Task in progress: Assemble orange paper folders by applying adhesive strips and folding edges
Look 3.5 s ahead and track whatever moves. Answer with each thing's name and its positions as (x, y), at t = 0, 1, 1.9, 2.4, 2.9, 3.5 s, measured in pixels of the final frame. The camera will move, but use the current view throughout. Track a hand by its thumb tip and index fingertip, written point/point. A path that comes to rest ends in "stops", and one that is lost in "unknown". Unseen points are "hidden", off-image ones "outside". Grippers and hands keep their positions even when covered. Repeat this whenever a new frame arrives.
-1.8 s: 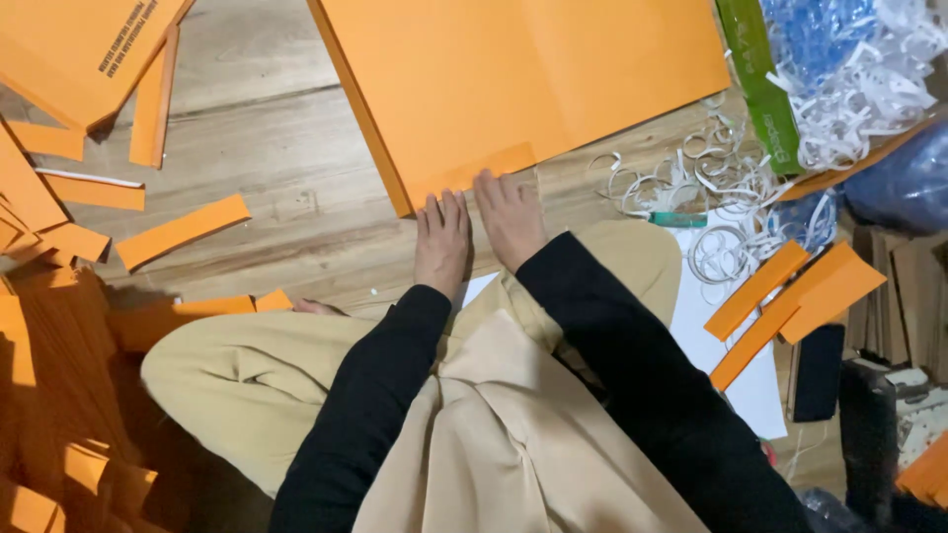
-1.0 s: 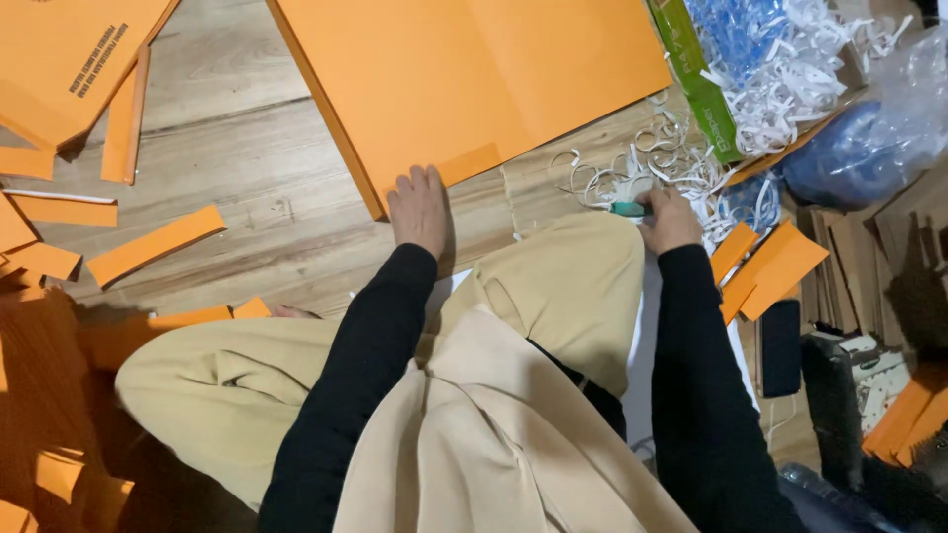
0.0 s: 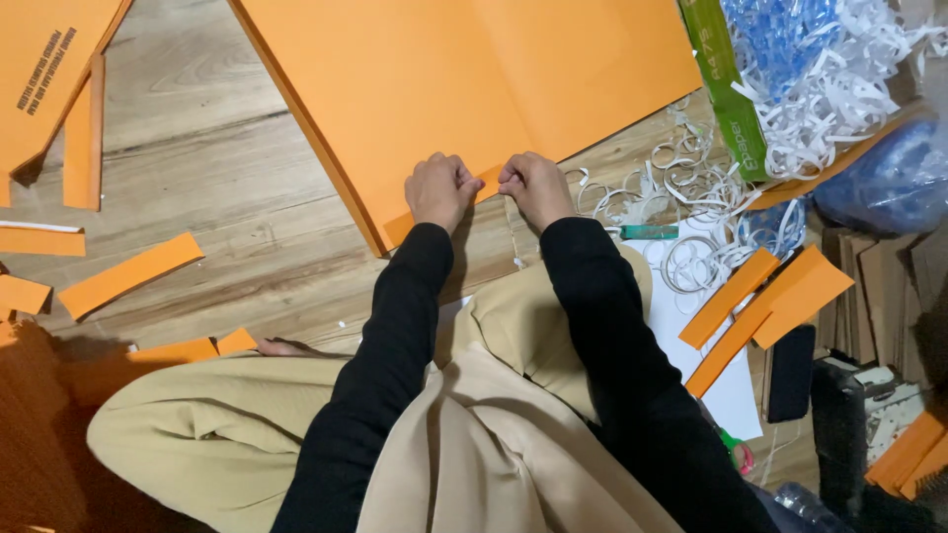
left hand: (476, 185)/(467, 188) (460, 189)/(453, 176) (450, 189)/(448, 173) (447, 185)/(445, 172) (441, 184)/(439, 173) (438, 194)/(437, 189)
right hand: (499, 190)/(503, 183) (658, 232)/(667, 217) (416, 252)/(410, 242) (430, 261)/(418, 236) (510, 199)/(513, 177) (495, 212)/(488, 200)

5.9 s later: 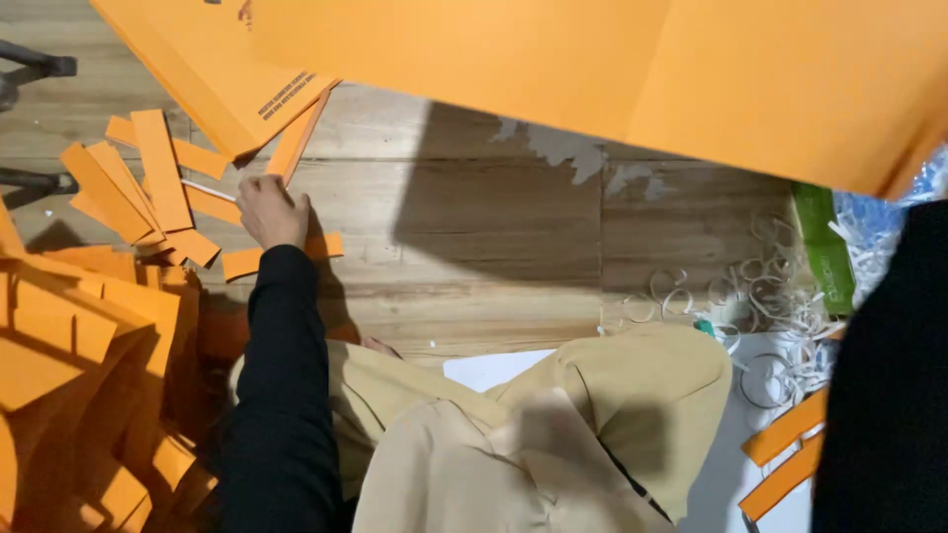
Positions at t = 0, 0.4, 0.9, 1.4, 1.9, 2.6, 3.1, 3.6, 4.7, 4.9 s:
orange paper strip: (296, 139) (238, 145) (293, 138) (543, 243) (577, 255) (589, 260) (585, 261) (586, 261) (570, 257) (568, 253)
left hand: (293, 192)/(279, 184) (225, 202)/(217, 205) (289, 239)/(262, 224) (549, 188)/(547, 181) (598, 265)/(592, 252) (606, 265)/(596, 257) (604, 265)/(596, 257) (608, 265)/(598, 257) (546, 263)/(533, 243) (527, 261)/(508, 254)

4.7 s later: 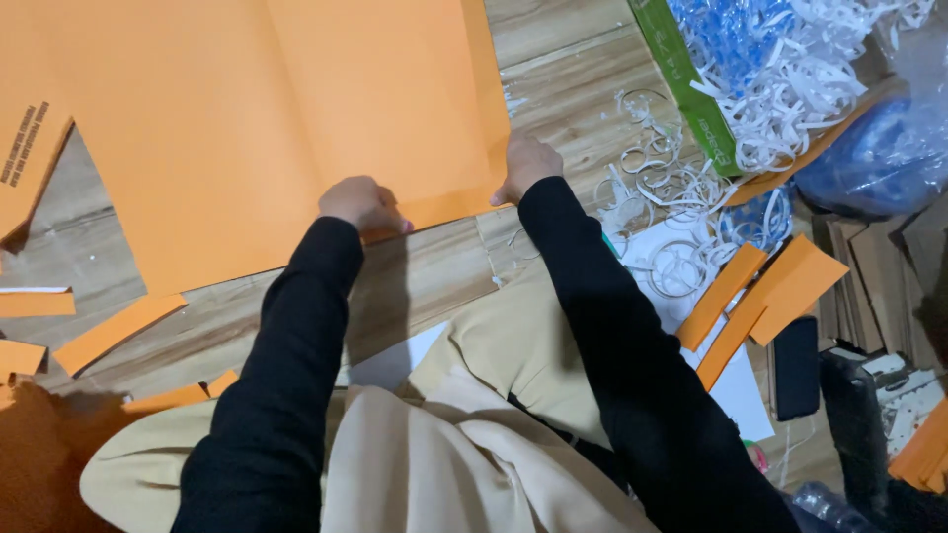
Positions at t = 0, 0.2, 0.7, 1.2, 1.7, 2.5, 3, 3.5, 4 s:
orange paper folder: (296, 118) (295, 122) (296, 129) (298, 131) (286, 121) (255, 161) (264, 143) (252, 143) (257, 138)
small teal stapler: (609, 246) (609, 246) (609, 246) (609, 246) (609, 246) (613, 248) (615, 249) (459, 203) (482, 153)
orange paper strip: (441, 207) (438, 203) (445, 206) (446, 203) (444, 211) (439, 163) stops
left hand: (410, 226)/(395, 207) (392, 230)/(373, 228) (397, 229)/(385, 217) (394, 230)/(376, 214) (422, 254)/(427, 228) (417, 274)/(389, 229) (421, 266)/(391, 218) (412, 265)/(389, 219) (398, 256)/(391, 221)
right hand: (496, 202)/(516, 153) (495, 200)/(516, 153) (492, 200)/(512, 162) (492, 202)/(513, 165) (466, 200)/(467, 193) (529, 191)/(533, 173) (614, 261)/(625, 235) (468, 209)/(473, 180) (487, 167)/(488, 146)

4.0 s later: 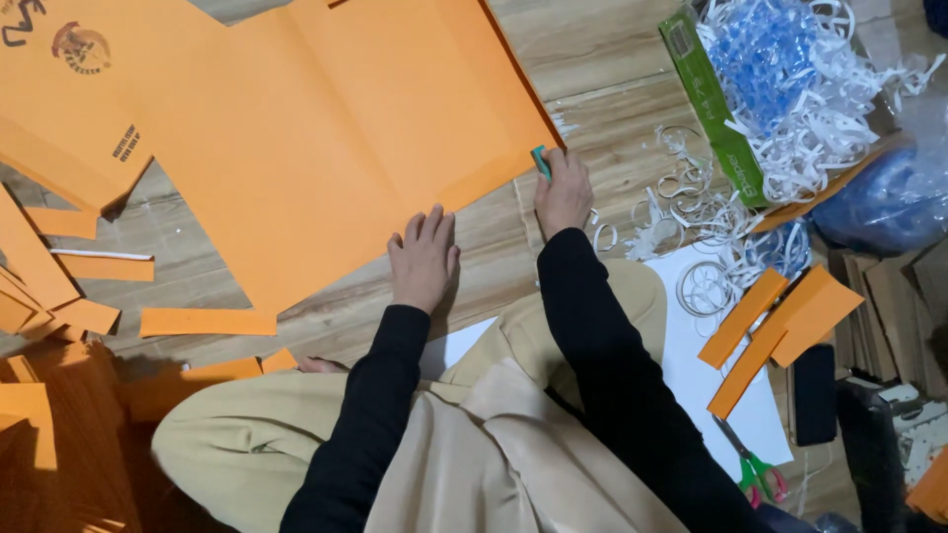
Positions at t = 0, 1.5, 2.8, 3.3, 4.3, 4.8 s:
orange paper folder: (348, 133) (338, 119) (384, 146) (376, 158) hidden hidden
orange paper folder: (81, 77) (81, 77) (81, 77) (81, 77) (81, 77) (13, 62)
small teal stapler: (542, 161) (610, 216) stops
orange paper strip: (495, 172) (469, 201) hidden hidden hidden hidden
left hand: (455, 249)/(451, 218) (296, 250)/(308, 259) (441, 232)/(420, 190) (346, 234)/(324, 234) (153, 414)/(167, 375) (230, 297)/(234, 283)
right hand: (541, 178)/(545, 158) (531, 189)/(522, 165) (467, 226)/(472, 177) (462, 221)/(473, 173) unknown

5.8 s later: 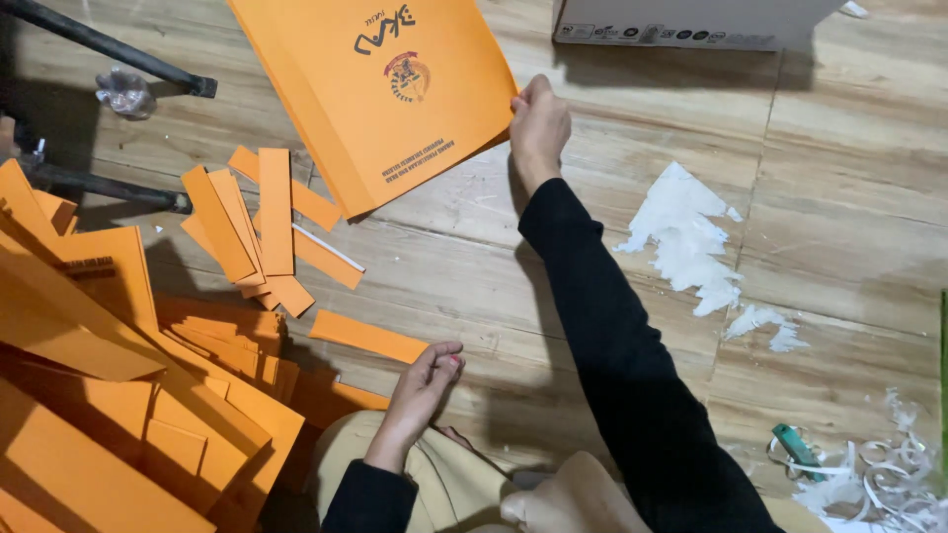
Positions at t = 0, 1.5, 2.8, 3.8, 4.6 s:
orange paper folder: (385, 77) (704, 277) (682, 259) (690, 253) (698, 270)
orange paper strip: (370, 338) (366, 336) (637, 383) (652, 378) (634, 381)
left hand: (452, 359)/(461, 347) (395, 334)/(398, 325) (505, 349)/(486, 316) (550, 210)/(540, 166) (540, 387)/(547, 330)
right hand: (526, 103)/(524, 101) (701, 395)/(723, 376) (625, 350)/(624, 339) (628, 355)/(625, 357) (613, 364)/(614, 354)

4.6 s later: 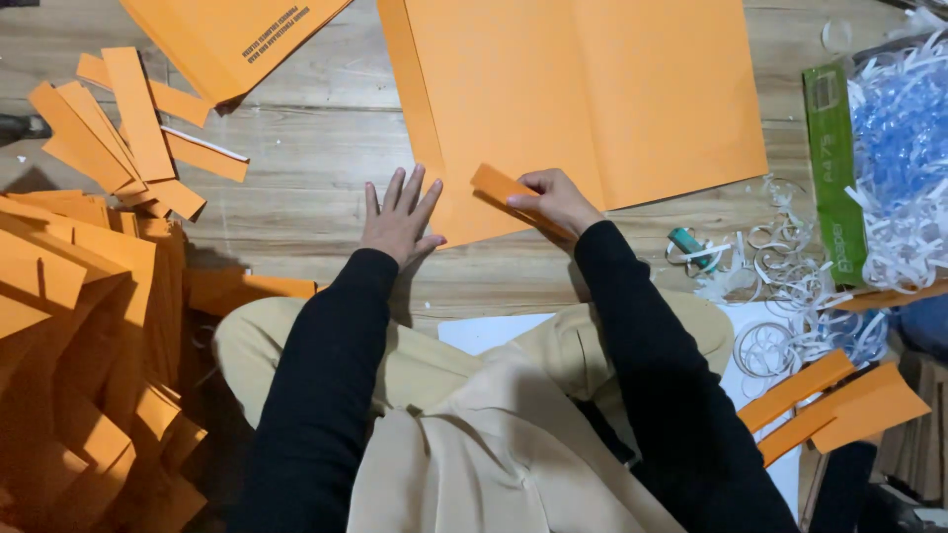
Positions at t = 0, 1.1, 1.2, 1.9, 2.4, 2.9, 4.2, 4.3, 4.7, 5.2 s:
orange paper folder: (581, 101) (572, 117) (571, 117) (573, 119) (572, 115) (579, 118) (567, 119) (563, 117) (555, 103) (567, 107)
small teal stapler: (692, 249) (692, 249) (692, 249) (692, 249) (692, 249) (692, 249) (692, 249) (692, 249) (676, 232) (544, 246)
orange paper strip: (521, 203) (503, 217) (502, 217) (504, 215) (507, 213) (505, 214) (515, 211) (525, 215) (506, 221) (506, 221)
left hand: (446, 239)/(441, 183) (445, 228)/(427, 166) (446, 231)/(427, 166) (450, 235)/(433, 170) (451, 238)/(436, 166) (449, 234)/(434, 164) (439, 240)/(443, 234) (439, 242)/(443, 233) (427, 243)/(441, 233) (438, 244)/(438, 188)
right hand: (509, 202)/(510, 194) (481, 229)/(488, 225) (482, 229)/(488, 225) (480, 229)/(489, 223) (475, 232)/(491, 220) (537, 216)/(550, 210) (504, 255)/(504, 223) (533, 251)/(536, 219) (675, 250)/(699, 233) (539, 249)/(555, 235)

